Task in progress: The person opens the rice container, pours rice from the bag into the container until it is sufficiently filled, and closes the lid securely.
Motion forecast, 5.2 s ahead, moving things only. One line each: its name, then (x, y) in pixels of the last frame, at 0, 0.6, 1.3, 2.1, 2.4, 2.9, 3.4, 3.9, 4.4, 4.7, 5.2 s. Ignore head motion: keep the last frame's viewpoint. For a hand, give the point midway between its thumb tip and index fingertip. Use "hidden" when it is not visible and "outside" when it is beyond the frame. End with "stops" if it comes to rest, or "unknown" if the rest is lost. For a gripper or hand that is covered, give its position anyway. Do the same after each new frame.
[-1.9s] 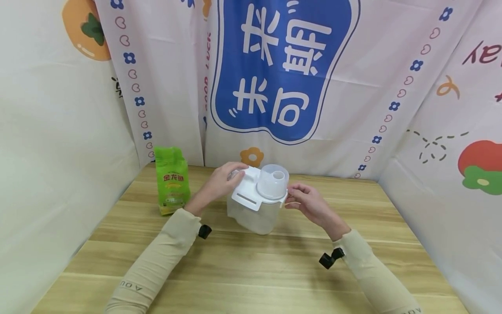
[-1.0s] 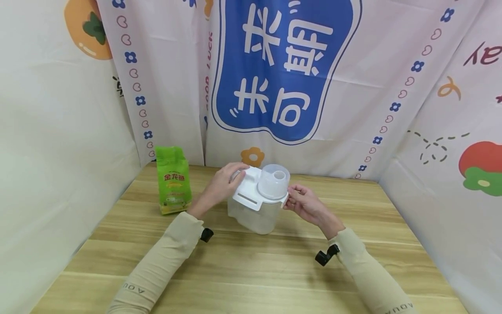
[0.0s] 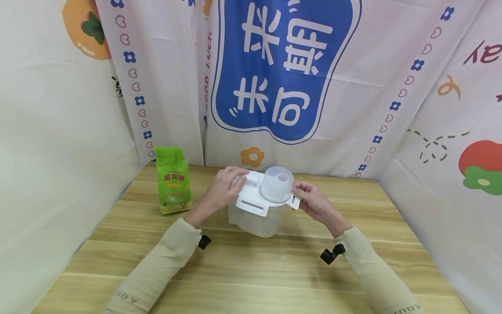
white container lid with measuring cup: (261, 190) (262, 192) (260, 192) (258, 192) (258, 192) (259, 189) (268, 185) (279, 182) (297, 179) (308, 180) (321, 184)
left hand: (241, 176) (232, 176) (222, 179) (235, 195) stops
right hand: (284, 190) (285, 182) (279, 178) (267, 186) (267, 186) (268, 181) (279, 177) (292, 173) (311, 169) (321, 170) (332, 174)

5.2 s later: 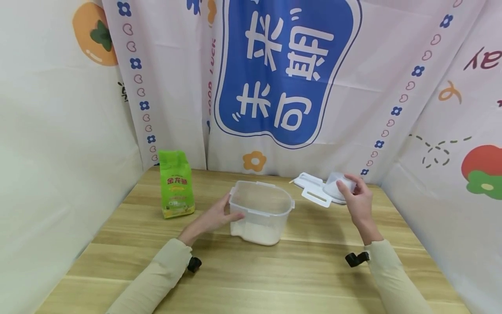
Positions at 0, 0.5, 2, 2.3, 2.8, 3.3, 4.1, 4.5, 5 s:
white container lid with measuring cup: (324, 188) (332, 193) (348, 207) stops
left hand: (235, 200) (235, 201) (236, 203) (236, 202) (235, 201) (229, 205) (215, 207) (204, 198) (187, 194)
right hand: (334, 178) (340, 184) (356, 202) (356, 200) (363, 195) (343, 191) (292, 200) (282, 205) (273, 209)

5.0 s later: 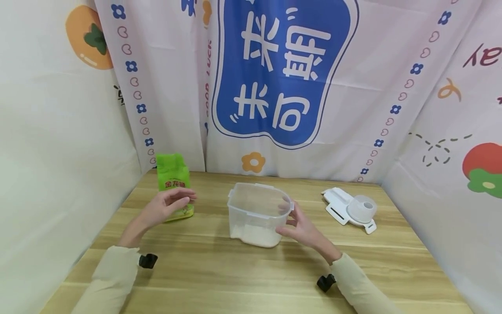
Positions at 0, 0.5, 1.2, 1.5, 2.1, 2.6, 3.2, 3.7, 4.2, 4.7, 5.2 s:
green rice bag: (174, 183) (174, 183) (174, 183) (174, 183) (176, 189) (175, 187) (180, 186) (187, 186) (191, 182) (196, 179) (205, 177)
left hand: (184, 197) (166, 194) (146, 185) (154, 183) (173, 199) (174, 203) (176, 203) (180, 202) (179, 197) (183, 192) (188, 185)

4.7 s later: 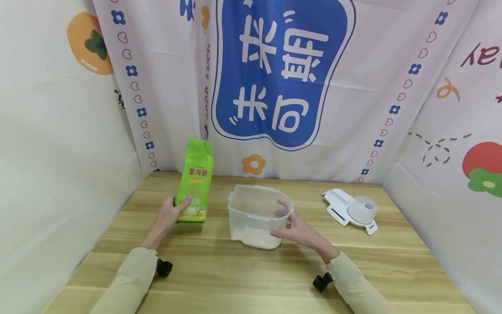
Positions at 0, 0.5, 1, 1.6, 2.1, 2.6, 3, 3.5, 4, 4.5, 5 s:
green rice bag: (195, 181) (204, 179) (210, 170) (225, 176) (233, 184) (236, 187) (239, 190) (243, 192) stops
left hand: (183, 195) (188, 188) (190, 179) (201, 181) (208, 184) (213, 185) (217, 187) (223, 187) (226, 186) stops

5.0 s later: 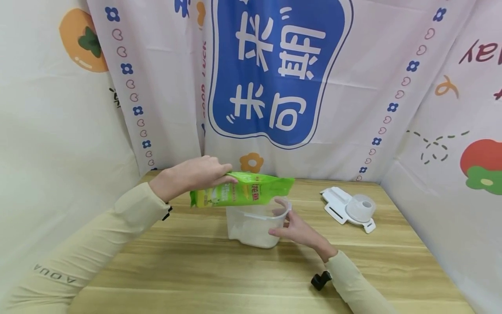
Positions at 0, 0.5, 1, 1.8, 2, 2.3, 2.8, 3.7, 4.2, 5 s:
left hand: (223, 183) (222, 184) (222, 183) (223, 178) (223, 177) (225, 178) (226, 177) (227, 177) (228, 176) (232, 175)

